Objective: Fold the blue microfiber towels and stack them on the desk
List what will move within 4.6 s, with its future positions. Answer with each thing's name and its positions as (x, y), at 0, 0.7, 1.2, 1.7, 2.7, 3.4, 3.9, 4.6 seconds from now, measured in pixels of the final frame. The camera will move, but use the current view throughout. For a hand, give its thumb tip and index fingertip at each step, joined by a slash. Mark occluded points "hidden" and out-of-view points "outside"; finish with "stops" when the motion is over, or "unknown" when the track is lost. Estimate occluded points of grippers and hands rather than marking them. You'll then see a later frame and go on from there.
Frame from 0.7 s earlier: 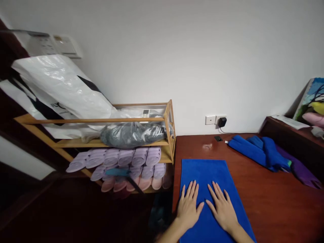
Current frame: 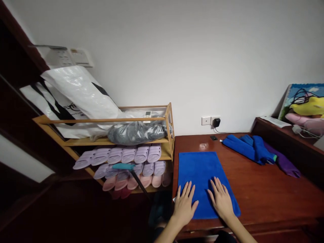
blue microfiber towel: (202, 182) (198, 168) (194, 156) (192, 150) stops
blue microfiber towel: (262, 150) (262, 150) (262, 150) (262, 150) (266, 145) (227, 177) (219, 199) (202, 206)
left hand: (197, 202)/(196, 185) (192, 187)/(191, 174) (191, 177)/(189, 166) (188, 168)/(187, 159) (189, 166)/(188, 159) (215, 192)/(216, 178) (198, 213)/(206, 203) (197, 202)/(194, 186)
right hand: (208, 194)/(209, 182) (202, 183)/(204, 172) (200, 172)/(203, 163) (198, 164)/(200, 157) (269, 151)/(272, 150) (226, 182)/(223, 173) (225, 207)/(218, 191) (216, 209)/(211, 193)

